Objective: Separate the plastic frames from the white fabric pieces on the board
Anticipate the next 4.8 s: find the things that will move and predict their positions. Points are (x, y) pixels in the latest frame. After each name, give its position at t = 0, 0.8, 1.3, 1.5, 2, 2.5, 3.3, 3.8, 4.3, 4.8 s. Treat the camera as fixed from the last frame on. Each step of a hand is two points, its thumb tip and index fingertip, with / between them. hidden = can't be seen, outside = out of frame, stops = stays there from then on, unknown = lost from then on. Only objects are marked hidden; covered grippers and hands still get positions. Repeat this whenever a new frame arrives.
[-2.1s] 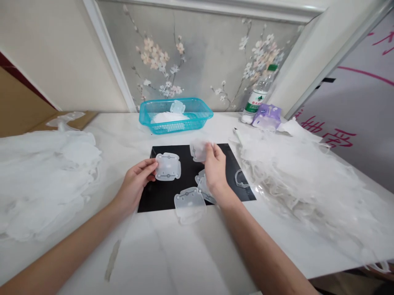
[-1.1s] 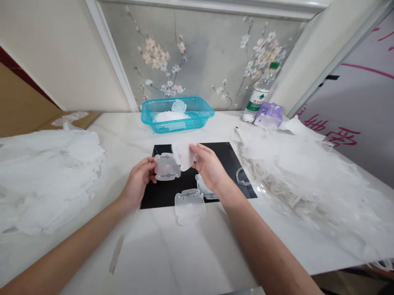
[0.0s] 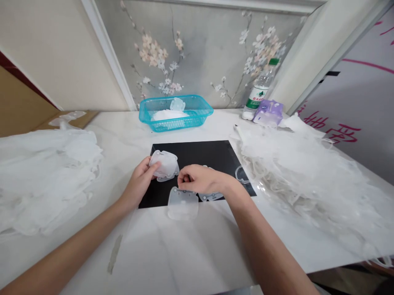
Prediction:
translucent white cut-out piece: (163, 164) (167, 169) (169, 168) (167, 168) (166, 171) (164, 168) (167, 160) hidden hidden hidden
translucent white cut-out piece: (183, 203) (172, 172) (171, 167) (168, 168) (166, 171) (165, 168) (168, 159) hidden hidden hidden
translucent white cut-out piece: (210, 193) (210, 193) (210, 193) (210, 193) (210, 193) (191, 191) (171, 161) (173, 102) hidden hidden
left hand: (163, 161)/(162, 163) (171, 170)/(167, 165) (166, 167)/(166, 166) (160, 165)/(163, 166) (160, 164)/(161, 166) (159, 162)/(161, 164) (169, 159)/(165, 152) (146, 86)/(126, 82) (52, 158)/(27, 148) outside
right hand: (183, 188)/(184, 191) (196, 175)/(193, 173) (186, 163)/(182, 150) (182, 162)/(182, 149) (197, 164)/(189, 156) (194, 178)/(186, 177) (189, 155)/(188, 154) (191, 158)/(187, 155) (190, 163)/(186, 162) (191, 164)/(186, 163)

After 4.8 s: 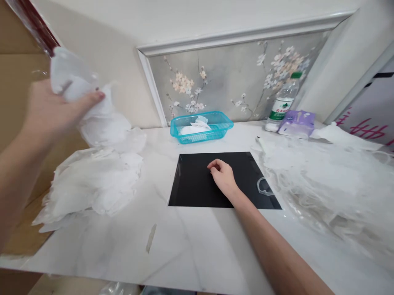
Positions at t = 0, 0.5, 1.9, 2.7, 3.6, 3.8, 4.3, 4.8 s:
translucent white cut-out piece: hidden (174, 137) (197, 167) (198, 167) (195, 168) (194, 168) (193, 164) hidden
translucent white cut-out piece: hidden (180, 131) (211, 164) (217, 160) (202, 162) (200, 165) (195, 162) hidden
double translucent piece with plastic frame: (105, 131) (194, 184) stops
left hand: (108, 101)/(90, 91) (192, 147)/(181, 137) (194, 172)/(194, 161) (192, 172)/(194, 161) (188, 171)/(191, 162) (189, 169)/(192, 163) (191, 162)/(191, 158) (179, 106)/(175, 104)
right hand: (213, 170)/(209, 169) (214, 165)/(211, 164) (219, 160)/(219, 155) (226, 157)/(228, 155) (211, 157)/(214, 157) (206, 159)/(211, 160) (216, 154)/(214, 158) (216, 155)/(214, 157)

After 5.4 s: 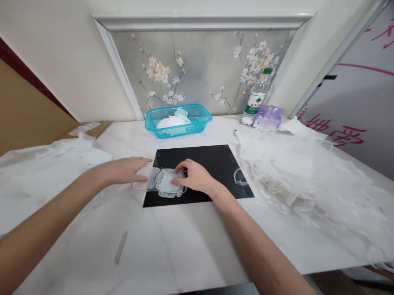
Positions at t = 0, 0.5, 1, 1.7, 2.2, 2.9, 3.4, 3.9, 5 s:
translucent white cut-out piece: (135, 174) (135, 175) (124, 161) (176, 179) (172, 179) hidden hidden hidden hidden
translucent white cut-out piece: (170, 191) (170, 191) (170, 191) (170, 191) (170, 191) (170, 191) (170, 191) (182, 179) (180, 172)
double translucent piece with plastic frame: (160, 179) (160, 179) (166, 174) hidden hidden (170, 167) (179, 162) (191, 158) (192, 157)
left hand: (151, 176)/(153, 162) (145, 177)/(134, 175) (137, 158)/(133, 165) (165, 184)/(172, 158) (157, 185)/(167, 157) (161, 155)/(160, 144) (164, 162)/(159, 164) (184, 200)/(186, 173) (178, 172)/(173, 164)
right hand: (174, 182)/(176, 174) (175, 172)/(178, 165) (184, 168)/(183, 169) (184, 169)/(185, 170) (184, 169)/(184, 169) (186, 158)/(187, 159) (193, 151)/(194, 152) (207, 151)/(208, 151) (209, 150)/(210, 147)

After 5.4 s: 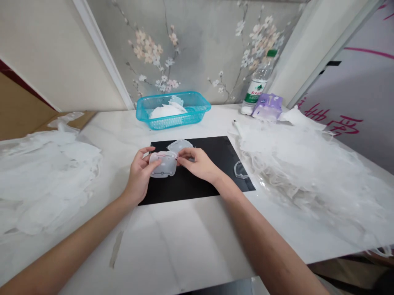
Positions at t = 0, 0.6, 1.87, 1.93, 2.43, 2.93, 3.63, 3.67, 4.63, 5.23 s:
translucent white cut-out piece: (163, 164) (160, 159) (166, 164) (167, 165) (168, 166) (167, 167) (141, 67) (143, 62) hidden hidden
double translucent piece with plastic frame: (180, 147) (180, 149) (184, 151) (184, 151) (192, 159) (184, 162) (184, 162) (184, 162) (143, 115) (174, 165)
left hand: (164, 159)/(154, 149) (168, 161)/(162, 156) (168, 170)/(168, 165) (168, 171)/(169, 166) (162, 162)/(157, 168) unknown
right hand: (177, 160)/(176, 161) (178, 153)/(178, 157) (195, 142)/(193, 144) (197, 141)/(195, 143) (199, 138)/(196, 147) (177, 158)/(180, 162) (189, 137)/(185, 153) (190, 136)/(185, 152) (200, 139)/(202, 135) (232, 141)/(235, 134)

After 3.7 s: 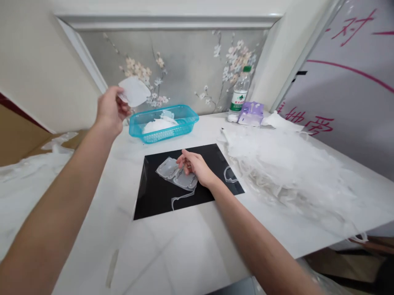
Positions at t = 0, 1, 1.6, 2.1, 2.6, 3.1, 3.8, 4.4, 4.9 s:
double translucent piece with plastic frame: (177, 174) (135, 137) (168, 177) (174, 182) (172, 187) (177, 185) stops
white craft knife: (226, 137) (226, 137) (226, 134) (221, 139) (200, 142) (194, 152) (209, 170) (204, 172) (200, 170)
left hand: (122, 93)/(128, 101) (144, 154)/(139, 149) (160, 180)/(166, 176) (171, 203)/(176, 191) (163, 192)/(164, 177) (168, 192)/(168, 176) (171, 193)/(172, 175) stops
right hand: (180, 149)/(177, 163) (191, 150)/(193, 146) (221, 149)/(224, 142) (221, 148)/(221, 145) (208, 146)/(215, 135) (205, 143)/(205, 143) (216, 139)/(221, 156) (196, 149)/(204, 167) (181, 160)/(201, 174)

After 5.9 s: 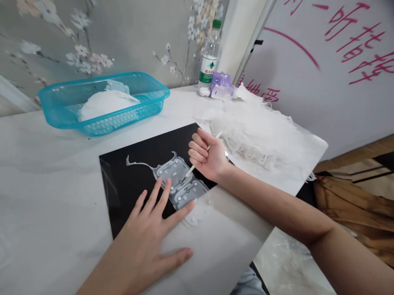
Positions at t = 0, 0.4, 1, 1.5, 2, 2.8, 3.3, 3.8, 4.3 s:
double translucent piece with plastic frame: (182, 188) (182, 187) (182, 187) (182, 187) (182, 187) (182, 187) (182, 187) (172, 182) (164, 175)
white craft knife: (203, 157) (201, 158) (205, 165) (201, 165) (204, 163) (203, 160) (209, 148) (203, 163) (201, 164)
left hand: (187, 248)/(195, 203) (186, 246)/(189, 198) (185, 246)/(188, 197) (185, 246)/(188, 197) (184, 245)/(188, 197) (184, 244)/(188, 196) (184, 238)/(187, 195) (174, 212)/(167, 189) (169, 206)/(159, 179)
right hand: (196, 130)/(209, 147) (191, 132)/(205, 152) (191, 133)/(204, 163) (190, 133)/(205, 158) (187, 138)/(204, 163) (190, 128)/(205, 155) (189, 127)/(208, 150) (193, 127)/(194, 163) (191, 129)/(198, 174)

